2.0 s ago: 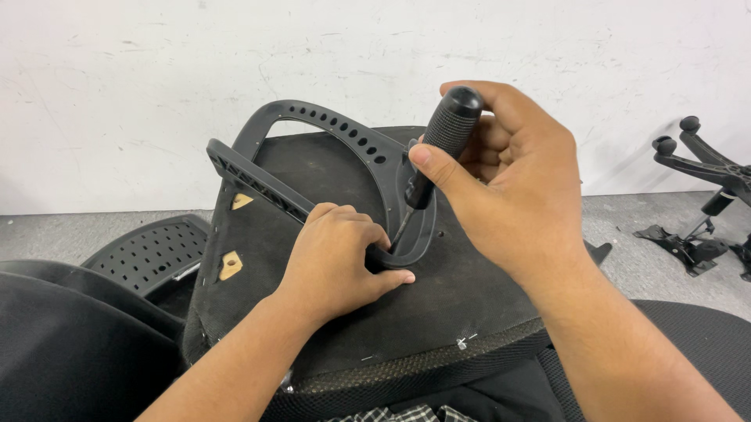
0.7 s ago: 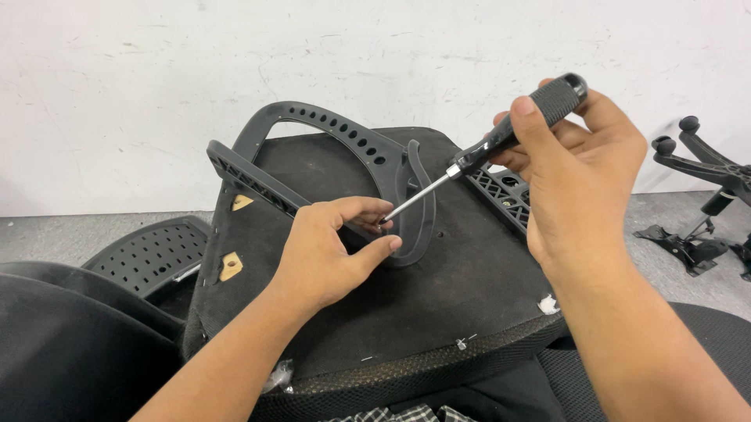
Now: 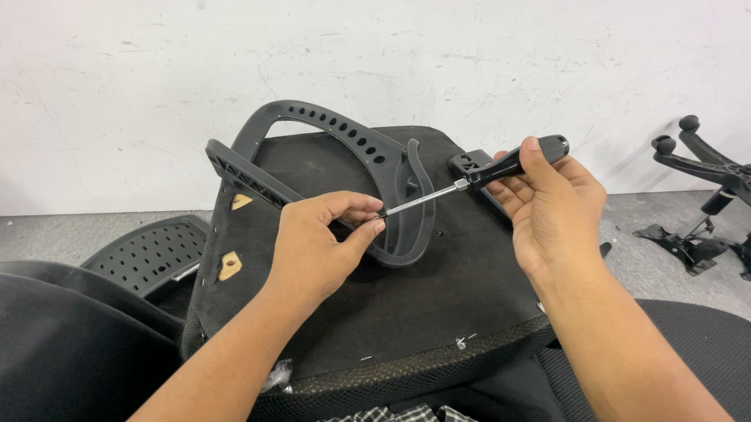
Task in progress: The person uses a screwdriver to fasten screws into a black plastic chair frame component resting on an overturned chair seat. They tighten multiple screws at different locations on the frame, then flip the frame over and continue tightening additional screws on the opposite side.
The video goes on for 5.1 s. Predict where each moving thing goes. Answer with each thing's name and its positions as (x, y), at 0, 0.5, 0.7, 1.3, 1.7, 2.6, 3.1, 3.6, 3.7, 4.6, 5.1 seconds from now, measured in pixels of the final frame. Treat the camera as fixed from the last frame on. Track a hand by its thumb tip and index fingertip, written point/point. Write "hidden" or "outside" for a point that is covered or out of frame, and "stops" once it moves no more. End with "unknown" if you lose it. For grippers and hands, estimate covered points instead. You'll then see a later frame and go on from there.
black-handled screwdriver: (483, 175) (485, 173) (486, 173) (483, 173) (482, 180) (472, 177) (470, 178) (470, 174) (471, 174) (517, 176) (572, 190)
small black screw: (379, 215) (379, 214) (381, 212) (380, 214) (378, 211) (368, 202) (367, 202) (368, 205) (368, 206) (414, 194) (466, 195)
left hand: (379, 226)/(379, 207) (377, 224)/(374, 211) (376, 220)/(374, 208) (376, 220)/(375, 211) (374, 220)/(373, 209) (364, 210)/(362, 203) (362, 211)/(362, 203) (363, 212)/(363, 205) (363, 214)/(363, 206) (403, 224)/(394, 228) (435, 230)/(408, 182)
right hand: (533, 139)/(527, 150) (537, 137)/(530, 150) (538, 136)/(531, 150) (535, 136)/(528, 149) (528, 139)/(527, 164) (523, 150)/(526, 143) (533, 165)/(527, 136) (519, 152)/(522, 130) (515, 150)/(521, 129) (575, 149)/(577, 144) (639, 171)/(635, 168)

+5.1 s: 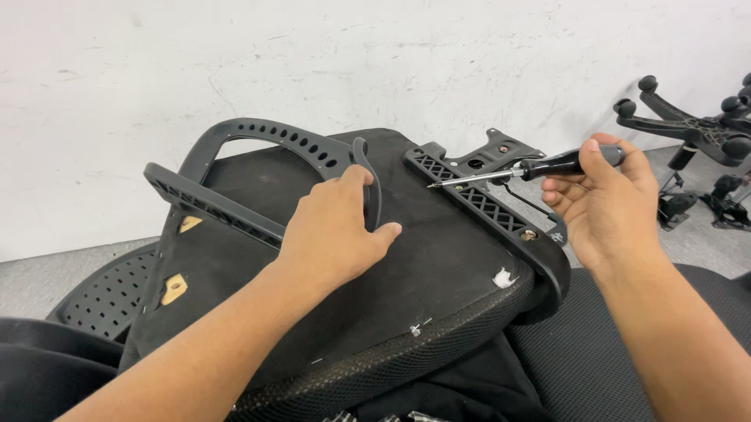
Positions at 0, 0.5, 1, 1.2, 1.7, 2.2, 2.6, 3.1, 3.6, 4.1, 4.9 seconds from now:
black-handled screwdriver: (533, 169) (536, 171) (549, 166) (561, 168) (623, 177) (676, 192) (694, 220) (681, 228) (651, 226) (639, 232) (636, 233)
black plastic loop armrest: (334, 172) (349, 175) (399, 180) stops
small black screw: (431, 186) (436, 179) (451, 170) (462, 171) (514, 180) (560, 188) (578, 240) (580, 260) (577, 272) (571, 279) (571, 280)
left hand: (396, 226)/(365, 180) (409, 239)/(369, 216) (385, 263)/(377, 249) (420, 250)/(380, 225) (532, 245)/(519, 207) (596, 266)/(544, 259) (554, 253)/(548, 246) (561, 264)/(546, 247) (549, 264)/(550, 252) (554, 259)/(558, 245) (562, 255)/(558, 243)
right hand: (593, 143)/(591, 140) (597, 148)/(597, 146) (610, 145)/(610, 145) (626, 145)/(623, 145) (699, 164)/(702, 160) outside outside (717, 205)/outside (660, 209)/(687, 178) (645, 215)/(670, 185) (644, 215)/(668, 185)

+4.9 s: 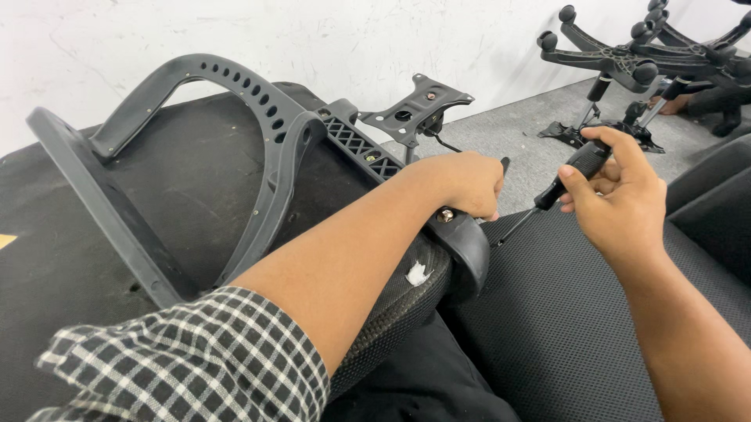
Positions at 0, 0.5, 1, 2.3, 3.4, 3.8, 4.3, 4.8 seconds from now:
black-handled screwdriver: (557, 189) (551, 187) (529, 184) (510, 187) (514, 191) (511, 190) (514, 191) (520, 188)
left hand: (490, 219)/(486, 206) (488, 219)/(486, 208) (490, 215)/(486, 207) (488, 227)/(481, 207) (479, 233)/(470, 203) (492, 228)/(468, 205) (483, 229)/(473, 196) (484, 227)/(474, 190)
right hand: (564, 169)/(584, 136) (548, 173)/(569, 136) (530, 169)/(539, 122) (512, 158)/(510, 130) (518, 168)/(515, 135) (512, 169)/(511, 141) (518, 165)/(514, 136) (527, 164)/(525, 123)

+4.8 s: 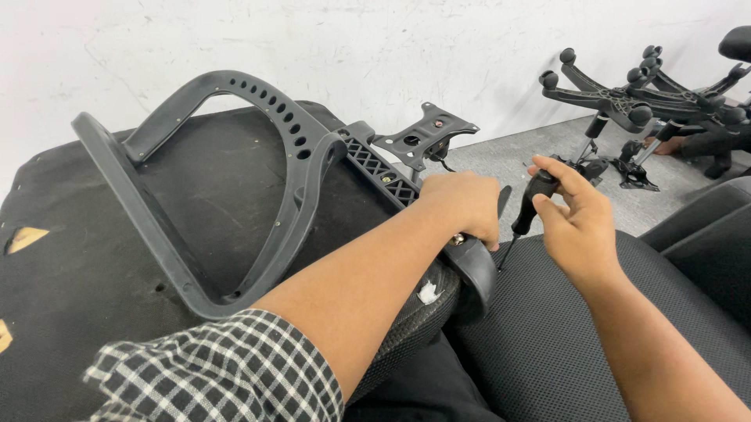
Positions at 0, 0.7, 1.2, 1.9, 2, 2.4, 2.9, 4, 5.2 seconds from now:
left hand: (489, 252)/(481, 215) (493, 247)/(481, 214) (495, 245)/(480, 217) stops
right hand: (534, 194)/(534, 155) (529, 199)/(531, 168) (538, 194)/(533, 165) (525, 198)/(528, 170) (528, 197)/(528, 166) (530, 196)/(530, 164) (532, 202)/(532, 168) (537, 202)/(539, 169) (543, 196)/(548, 164)

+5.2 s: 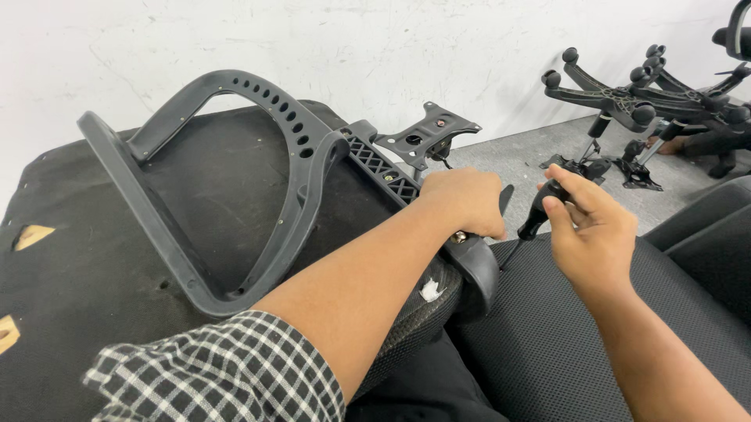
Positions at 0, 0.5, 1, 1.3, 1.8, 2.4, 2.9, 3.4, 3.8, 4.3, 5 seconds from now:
black-handled screwdriver: (534, 220) (532, 222) (535, 221) (533, 222) (530, 223) (535, 222) (533, 220) (534, 218) (545, 214) (545, 218) (543, 239)
right hand: (545, 197)/(550, 166) (538, 202)/(542, 175) (552, 202)/(550, 171) (534, 203)/(542, 175) (541, 198)/(539, 171) (541, 201)/(545, 173) (536, 212)/(549, 166) (531, 206)/(544, 165) (546, 204)/(562, 163) (547, 205)/(564, 166) (538, 211)/(539, 174)

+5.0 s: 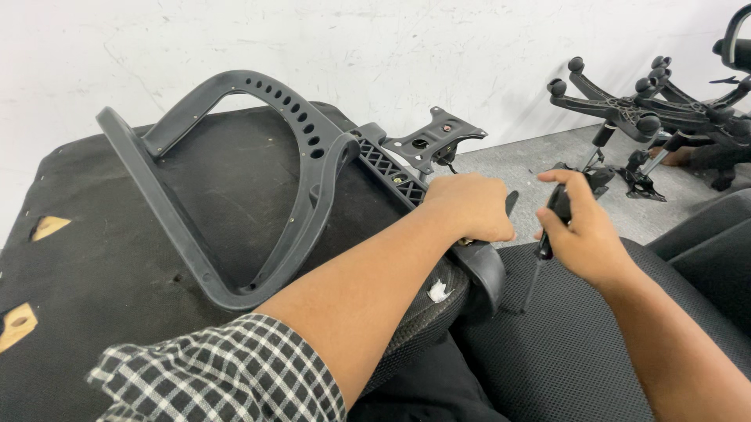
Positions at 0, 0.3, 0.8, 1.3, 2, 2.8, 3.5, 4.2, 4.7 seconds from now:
black-handled screwdriver: (547, 241) (539, 250) (527, 261) (521, 276) (522, 271) (535, 276) (496, 202) (474, 129) (478, 153)
left hand: (502, 238)/(485, 223) (500, 238)/(483, 228) (504, 238)/(489, 221) (505, 239)/(489, 217) (505, 238)/(489, 217) (500, 234)/(489, 223) (501, 265)/(488, 251) (474, 284)/(461, 273) (416, 223)/(399, 184)
right hand: (542, 214)/(543, 177) (521, 220)/(521, 186) (511, 273)/(516, 267) (514, 288)/(510, 275) (510, 282)/(511, 271) (515, 272)/(514, 282) (453, 179)/(460, 178) (482, 73)/(495, 82) (506, 112)/(509, 112)

